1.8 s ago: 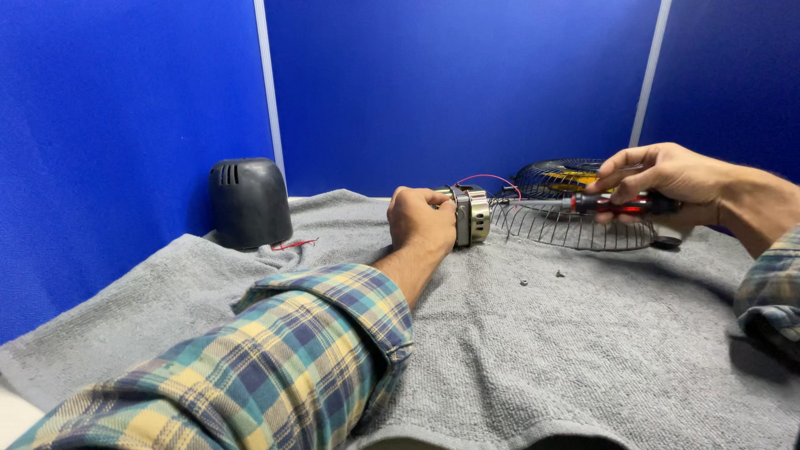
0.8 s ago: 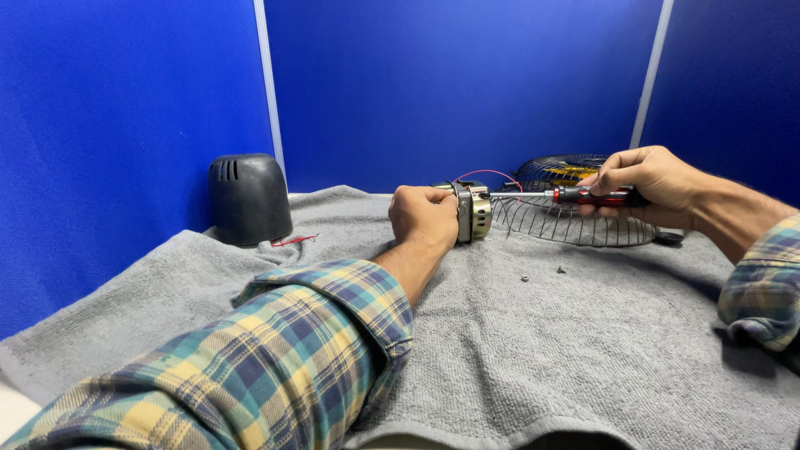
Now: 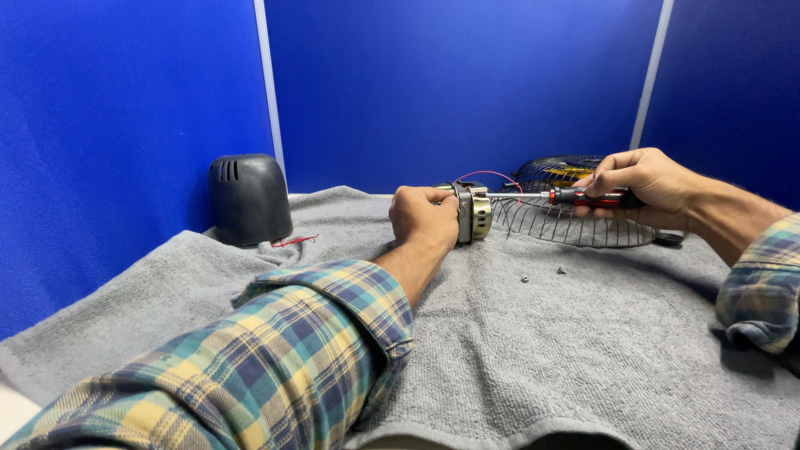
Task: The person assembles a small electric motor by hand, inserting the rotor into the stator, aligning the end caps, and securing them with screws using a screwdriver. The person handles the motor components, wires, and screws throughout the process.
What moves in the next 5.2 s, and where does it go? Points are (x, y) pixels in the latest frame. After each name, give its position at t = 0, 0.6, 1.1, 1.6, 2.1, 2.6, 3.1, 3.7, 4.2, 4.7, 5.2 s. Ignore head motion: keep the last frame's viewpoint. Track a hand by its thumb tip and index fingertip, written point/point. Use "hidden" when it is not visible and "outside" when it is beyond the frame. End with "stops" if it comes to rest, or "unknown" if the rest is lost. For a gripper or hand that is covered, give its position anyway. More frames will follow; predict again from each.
red and black screwdriver: (565, 196) (560, 195) (558, 183) (551, 190) (551, 190) (549, 199) (547, 194) stops
right hand: (591, 184)/(594, 185) (595, 191)/(583, 182) (593, 156)/(601, 162) (598, 172)/(586, 182) (594, 177)/(575, 181) (590, 194)/(572, 192) (592, 168)/(581, 190) (592, 177)/(576, 173) (592, 170)/(580, 176) (585, 164)/(567, 178) (589, 184)/(578, 173)

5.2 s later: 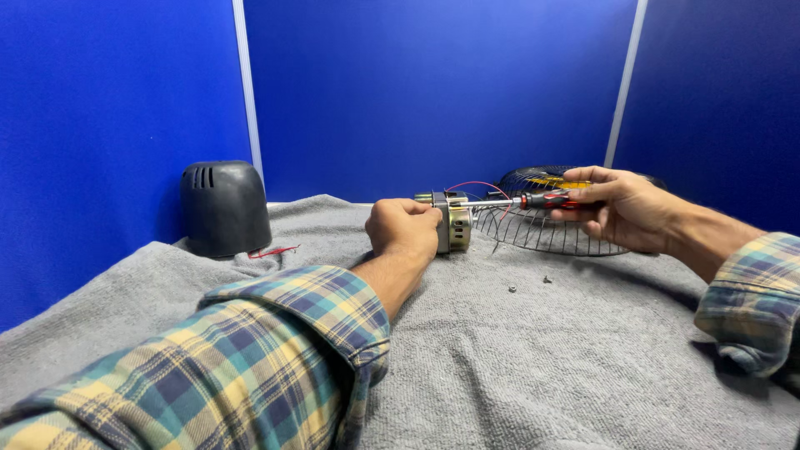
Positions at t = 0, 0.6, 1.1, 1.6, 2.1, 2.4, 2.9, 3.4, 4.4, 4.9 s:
right hand: (579, 190)/(568, 180) (573, 189)/(566, 171) (576, 178)/(564, 185) (572, 175)/(561, 186) (575, 172)/(557, 187) (566, 171)/(547, 177) (573, 178)/(558, 177) (576, 182)/(563, 179) (574, 177)/(559, 188) (571, 174)/(559, 185)

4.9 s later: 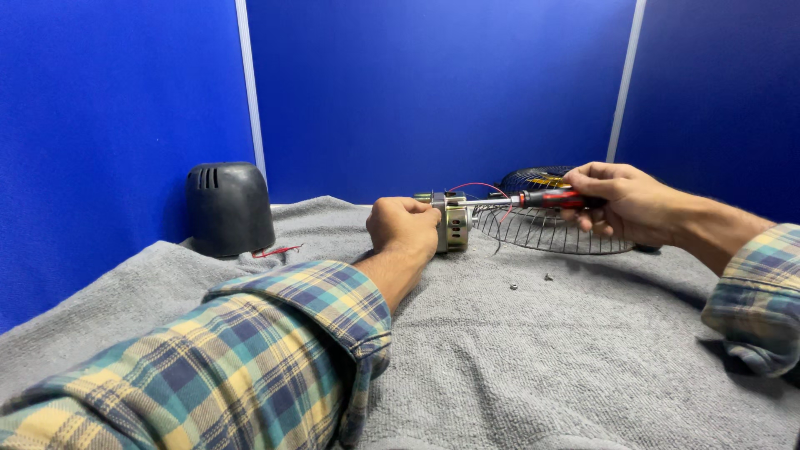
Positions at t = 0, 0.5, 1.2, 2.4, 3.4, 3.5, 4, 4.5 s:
left hand: (435, 213)/(433, 212) (435, 215)/(434, 213) (432, 214)/(433, 213) (435, 214)/(433, 212) (438, 220)/(423, 188) (437, 222)/(426, 191) (438, 220)/(431, 200) (438, 222)/(439, 212)
right hand: (574, 172)/(561, 184) (573, 179)/(559, 182) (577, 186)/(567, 176) (573, 182)/(562, 189) (561, 196)/(550, 191) (561, 194)/(549, 204) (559, 209)/(555, 197) (558, 194)/(554, 201)

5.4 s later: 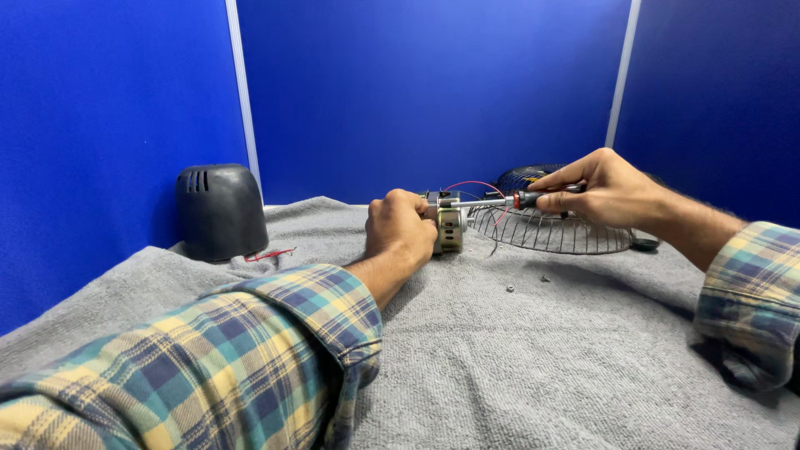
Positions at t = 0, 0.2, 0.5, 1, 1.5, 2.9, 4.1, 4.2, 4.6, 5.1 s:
small metal electric motor: (438, 222) (437, 222) (438, 223) (437, 223) (436, 220) (446, 228) (454, 222) (453, 223) (455, 223) (449, 211)
red and black screwdriver: (526, 200) (527, 202) (527, 198) (526, 202) (549, 204) (528, 205) (506, 182) stops
left hand: (426, 225)/(433, 217) (425, 224)/(433, 216) (427, 223)/(428, 212) (425, 226)/(427, 222) (437, 245)/(408, 166) (446, 243)/(430, 197) (439, 232)/(439, 196) (436, 232)/(439, 199) (444, 195)/(436, 186) (513, 281)/(514, 277)
right hand: (542, 202)/(532, 194) (545, 200)/(536, 197) (549, 211)/(548, 195) (543, 198)/(535, 199) (563, 197)/(559, 214) (546, 201)/(539, 206) (512, 175)/(493, 192) (502, 174)/(484, 195) (513, 179)/(493, 198) (508, 178)/(471, 210)

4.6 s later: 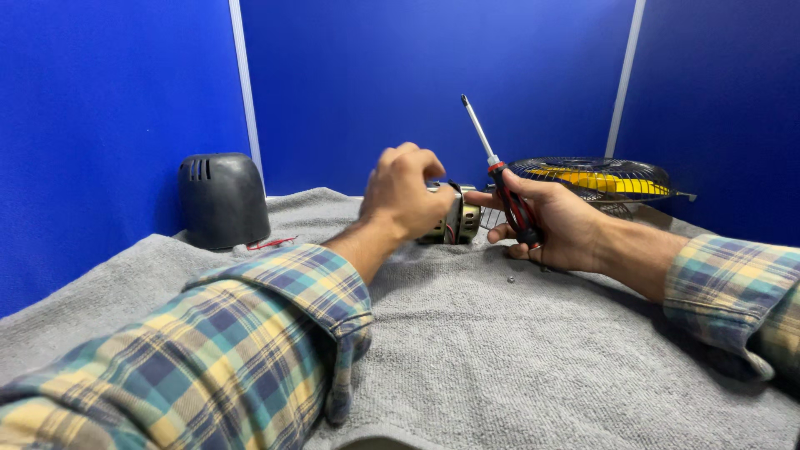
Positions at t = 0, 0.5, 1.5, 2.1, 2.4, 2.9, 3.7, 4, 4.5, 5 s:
left hand: (442, 187)/(435, 178) (510, 272)/(511, 269) (441, 192)/(439, 189) (439, 194)/(443, 179) (445, 197)/(445, 195) (432, 199)/(439, 198) (426, 201)/(430, 200) (432, 199)/(432, 200) (443, 192)/(446, 188) (440, 195)/(448, 178)
right hand: (511, 170)/(492, 190) (507, 170)/(470, 202) (506, 168)/(490, 196) stops

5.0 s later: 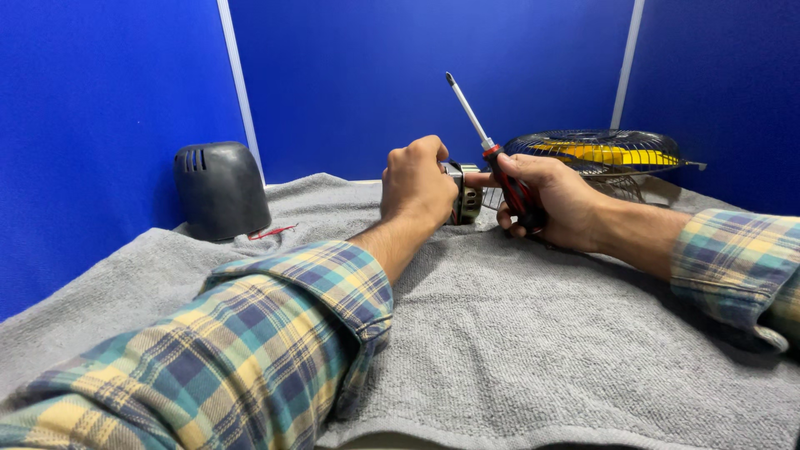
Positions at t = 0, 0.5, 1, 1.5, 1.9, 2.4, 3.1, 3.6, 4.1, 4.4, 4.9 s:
red and black screwdriver: (495, 159) (494, 157) (494, 157) (513, 141) (566, 160) (554, 162) (553, 161) (550, 161) stops
left hand: (436, 174)/(443, 156) (436, 173)/(442, 158) (444, 179)/(439, 162) (443, 183)/(438, 165) (441, 180)/(440, 168) stops
right hand: (503, 150)/(488, 169) (502, 150)/(493, 167) (501, 149)/(492, 168) (530, 161)/(519, 148) (599, 142)/(607, 143) (585, 147)/(591, 149) (584, 148)/(589, 148) (580, 147)/(586, 148) (572, 142)/(573, 157) (587, 144)/(582, 156) (586, 150)/(580, 148)

